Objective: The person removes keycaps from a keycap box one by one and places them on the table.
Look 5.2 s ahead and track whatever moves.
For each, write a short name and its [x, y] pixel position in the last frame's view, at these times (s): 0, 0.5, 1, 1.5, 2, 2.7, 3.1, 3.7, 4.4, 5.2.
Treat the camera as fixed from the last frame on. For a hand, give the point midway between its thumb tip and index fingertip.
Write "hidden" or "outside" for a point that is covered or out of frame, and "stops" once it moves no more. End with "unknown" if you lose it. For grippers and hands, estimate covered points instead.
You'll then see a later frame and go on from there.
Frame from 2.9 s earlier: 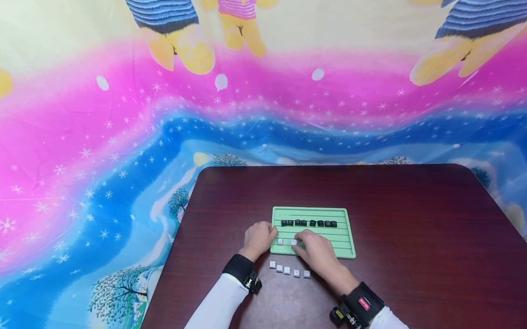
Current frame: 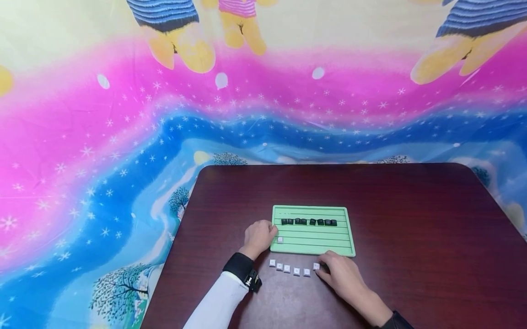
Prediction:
right hand: [319, 268] [321, 273] [320, 274] [320, 275] [320, 271] [313, 255] [306, 250] [298, 246] [290, 242] [283, 238]

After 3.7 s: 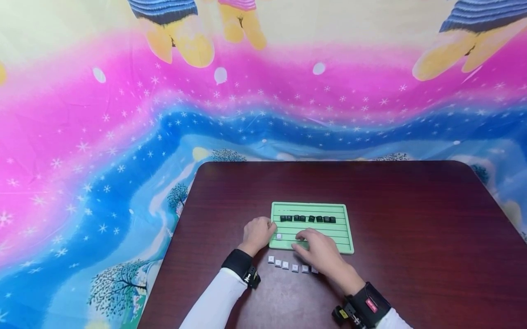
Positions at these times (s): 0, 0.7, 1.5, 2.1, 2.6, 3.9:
right hand: [297, 243] [289, 239] [282, 235] stops

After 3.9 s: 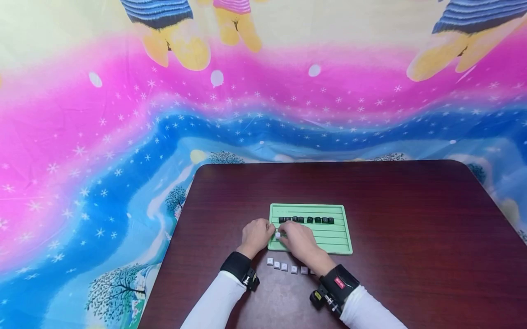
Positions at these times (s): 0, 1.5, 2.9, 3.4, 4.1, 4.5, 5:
white keycap: [278, 235] [294, 241] [307, 247] [314, 250] [323, 258] [329, 263] [332, 268]
right hand: [281, 237] [296, 244] [310, 250] [318, 252] [327, 260] [334, 266] [337, 270]

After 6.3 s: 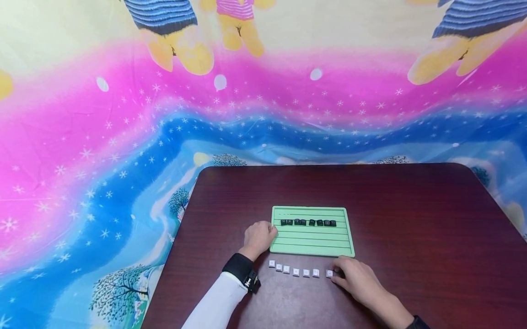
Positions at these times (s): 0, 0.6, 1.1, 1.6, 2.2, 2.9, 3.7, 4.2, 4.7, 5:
right hand: [335, 276] [335, 273] [335, 256] [332, 238] [334, 224] [335, 223] [334, 225] [335, 224] [336, 223] [334, 228]

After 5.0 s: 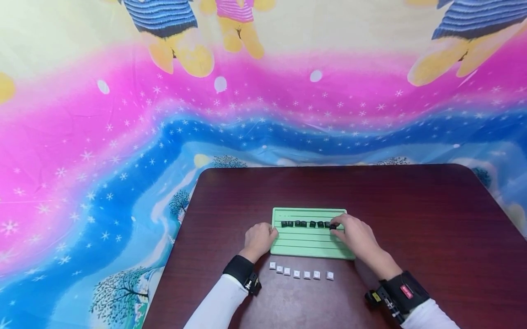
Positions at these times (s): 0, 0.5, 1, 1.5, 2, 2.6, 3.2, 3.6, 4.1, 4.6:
black keycap: [333, 226] [328, 233] [320, 240] [312, 248] [303, 257] [290, 267] [275, 275] [270, 280] [268, 283] [267, 283]
right hand: [334, 230] [328, 235] [321, 242] [312, 251] [302, 260] [288, 270] [275, 276] [272, 284] stops

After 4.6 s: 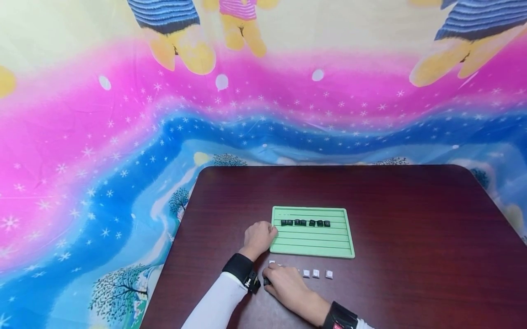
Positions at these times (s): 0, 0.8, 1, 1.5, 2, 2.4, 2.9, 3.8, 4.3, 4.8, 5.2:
right hand: [269, 285] [272, 269] [274, 264] [284, 252] [293, 242] [300, 237] [308, 232] [322, 224] [326, 222] stops

